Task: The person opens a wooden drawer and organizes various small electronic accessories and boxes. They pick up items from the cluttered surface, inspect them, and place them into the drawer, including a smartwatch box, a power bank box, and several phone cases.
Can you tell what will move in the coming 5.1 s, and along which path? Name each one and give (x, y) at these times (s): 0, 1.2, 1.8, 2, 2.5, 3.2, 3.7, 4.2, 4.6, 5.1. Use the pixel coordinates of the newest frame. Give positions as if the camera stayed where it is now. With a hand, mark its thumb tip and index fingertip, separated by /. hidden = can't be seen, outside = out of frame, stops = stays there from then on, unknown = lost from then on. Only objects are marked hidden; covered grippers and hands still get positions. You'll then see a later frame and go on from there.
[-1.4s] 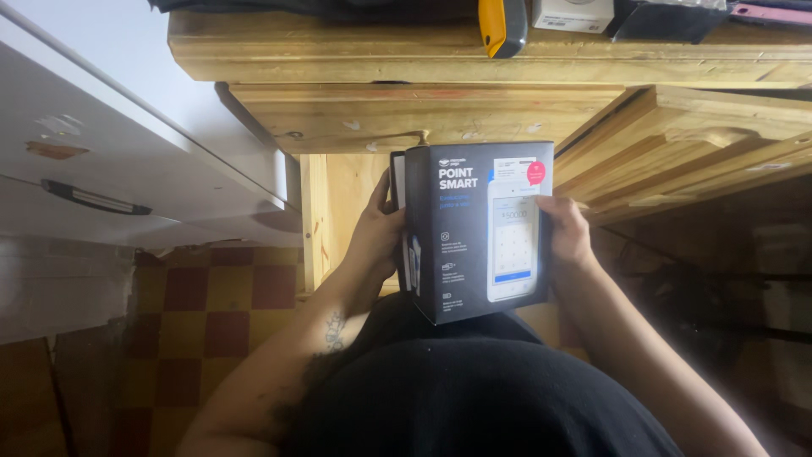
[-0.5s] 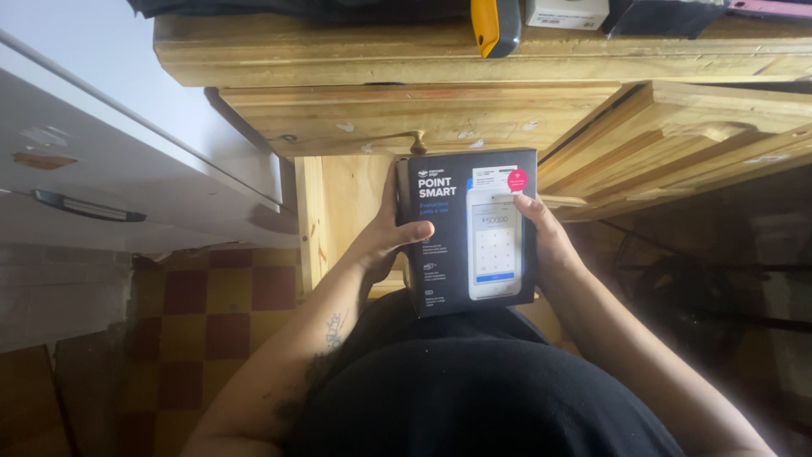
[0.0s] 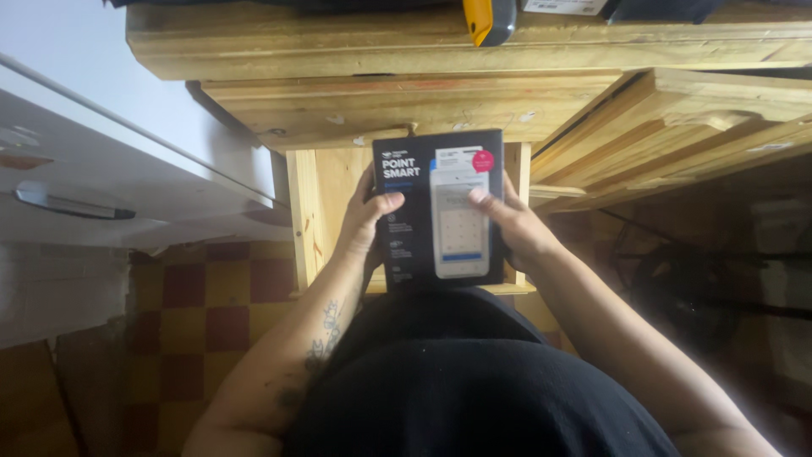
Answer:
black Point Smart box: (439, 209) (344, 229) (352, 216) stops
white earbuds box: hidden hidden hidden hidden outside outside (487, 226) (368, 215) (372, 223) (372, 224)
red and white phone holder box: hidden hidden outside outside outside (721, 199) (478, 189) (479, 221) (467, 232) (479, 237)
left hand: (398, 202)/(390, 156) (269, 265)/(274, 256) (332, 219)/(337, 214) (372, 209)/(380, 203) (433, 208)/(440, 199) (543, 231)/(539, 176) (471, 259)/(458, 185) (363, 231)/(359, 203) (364, 238)/(360, 215) (366, 244)/(363, 223)
right hand: (475, 194)/(478, 164) (367, 227)/(374, 212) (425, 195)/(429, 177) (625, 98)/(647, 73) outside (720, 159)/outside (516, 252)/(528, 182) (490, 231)/(507, 183) (472, 238)/(474, 208) (480, 232)/(484, 216)

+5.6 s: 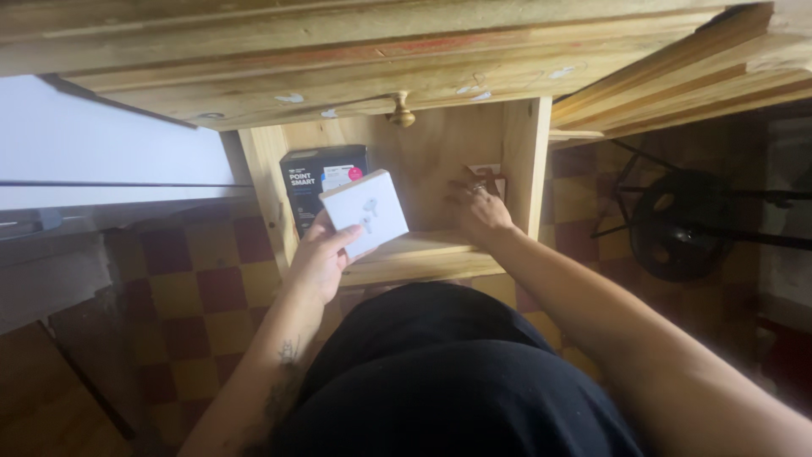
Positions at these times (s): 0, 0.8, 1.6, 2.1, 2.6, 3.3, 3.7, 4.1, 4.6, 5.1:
white earbuds box: (364, 215) (415, 209) (407, 213) stops
white smartwatch box: outside outside outside outside outside hidden outside hidden (526, 160) (458, 247)
left hand: (358, 229)/(353, 199) (345, 219)/(326, 189) (353, 230)/(341, 198) (427, 202)/(427, 167) outside unknown
right hand: (458, 215)/(446, 196) (430, 212)/(427, 184) (421, 210)/(427, 194) outside unknown

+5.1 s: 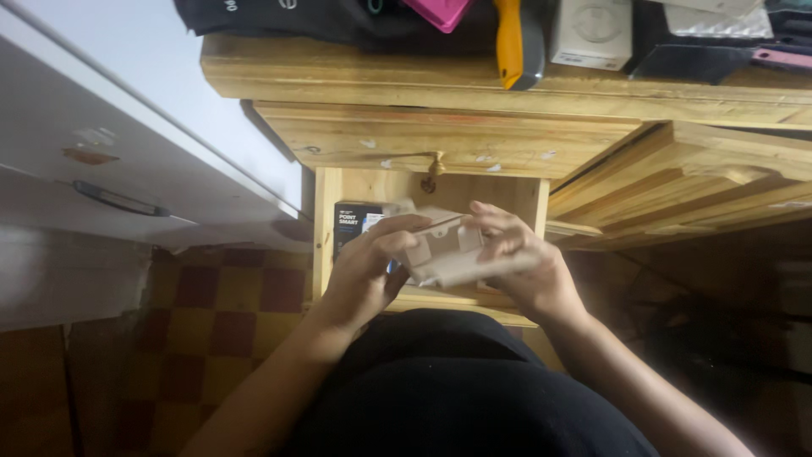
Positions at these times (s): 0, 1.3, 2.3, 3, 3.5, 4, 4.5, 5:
white smartwatch box: (454, 250) (448, 247) (457, 247) (454, 242) (444, 255) (426, 255) (445, 262) (430, 260)
left hand: (424, 257)/(412, 240) (422, 255)/(414, 230) (435, 312)/(440, 197) (413, 291)/(429, 214) (419, 299)/(431, 224) (399, 260)/(432, 219) (421, 266)/(420, 196) (413, 236)/(395, 189)
right hand: (476, 277)/(481, 268) (458, 272)/(477, 209) (498, 289)/(490, 204) (526, 292)/(505, 202) (518, 270)/(498, 216) (510, 209)/(489, 148) (476, 209)/(471, 167) (470, 194)/(480, 176)

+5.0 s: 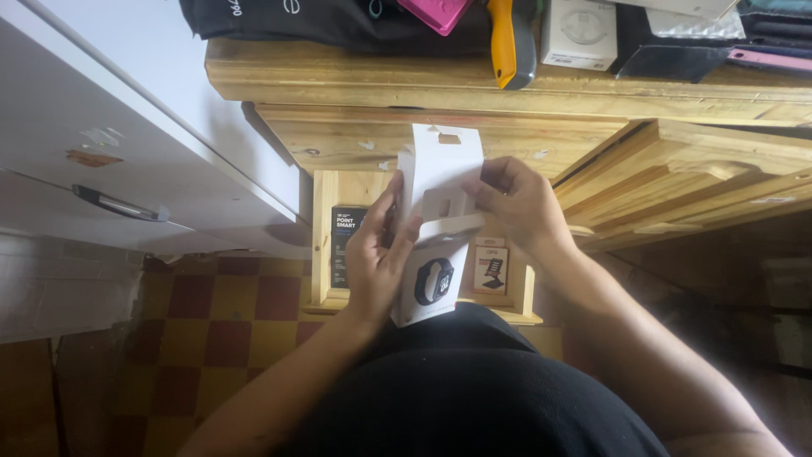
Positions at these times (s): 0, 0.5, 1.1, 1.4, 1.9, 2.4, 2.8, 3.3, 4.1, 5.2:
white smartwatch box: (433, 244) (435, 259) (420, 254) (414, 262) (430, 260) (426, 265) (427, 266) (430, 263) (429, 228) (441, 222)
left hand: (416, 221)/(398, 177) (404, 220)/(407, 195) (394, 241)/(385, 213) (386, 233)/(396, 209) (416, 226)/(422, 202) (424, 266)/(415, 230) (434, 263)/(410, 221) (420, 252)/(406, 243) (444, 281)/(409, 180) (428, 244)/(397, 167)
right hand: (469, 184)/(477, 169) (459, 213)/(443, 166) (448, 214)/(441, 189) (445, 224)/(426, 188) (464, 257)/(429, 200) (431, 257)/(430, 195) (430, 236)/(429, 196) (430, 231)/(440, 188) (444, 222)/(450, 171) (454, 183)/(461, 144)

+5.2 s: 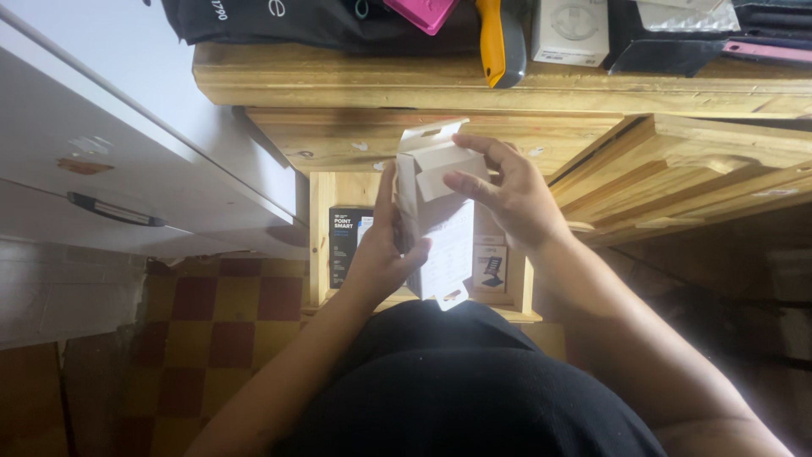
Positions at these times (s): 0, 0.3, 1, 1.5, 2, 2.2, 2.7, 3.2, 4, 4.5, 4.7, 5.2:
white smartwatch box: (436, 221) (425, 221) (419, 231) (415, 236) (418, 230) (424, 241) (437, 257) (437, 262) (440, 267) stops
left hand: (424, 244)/(391, 167) (410, 219)/(383, 165) (384, 190)/(380, 172) (381, 188)/(384, 174) (385, 192)/(379, 177) (395, 208)/(386, 194) (391, 222)/(392, 223) (394, 224)/(395, 188) (392, 233)/(411, 209) (394, 235)/(410, 215) (396, 239)/(410, 220) (396, 241)/(410, 225)
right hand: (447, 182)/(454, 141) (460, 183)/(462, 145) (461, 185)/(460, 152) (447, 221)/(458, 165) (464, 206)/(461, 165) (468, 201)/(465, 179) (477, 211)/(483, 200) (479, 216)/(476, 210) (484, 230)/(490, 219) (483, 232)/(472, 200) (484, 237)/(471, 198) (482, 230)/(469, 205)

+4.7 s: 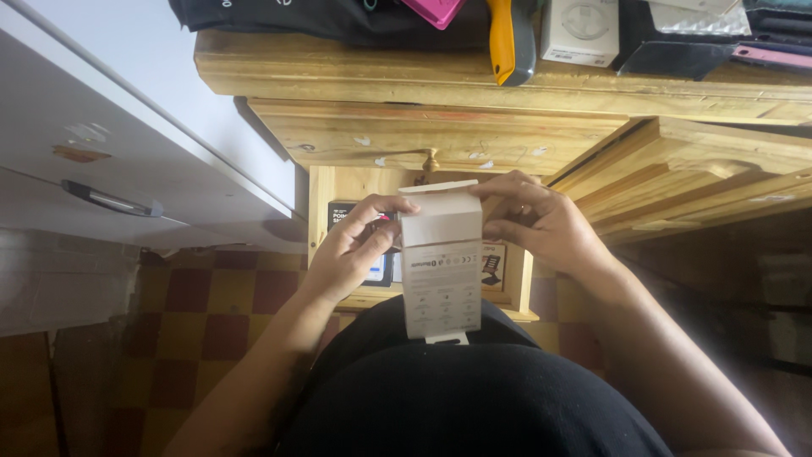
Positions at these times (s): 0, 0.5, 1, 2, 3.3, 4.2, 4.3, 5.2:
white smartwatch box: (441, 264) (440, 266) (443, 264) (440, 268) (446, 269) (461, 265) (469, 270) (464, 226)
left hand: (397, 233)/(412, 214) (397, 235)/(412, 219) (402, 240)/(417, 220) (398, 239)/(413, 224) (404, 243)/(419, 221) (434, 211)/(434, 189) (448, 209)/(438, 184) (445, 273)/(432, 189)
right hand: (485, 234)/(473, 194) (483, 227)/(471, 201) (490, 233)/(469, 196) (485, 231)/(459, 200) (481, 236)/(470, 202) (512, 269)/(449, 181) (525, 276)/(448, 193) (488, 265)/(474, 198)

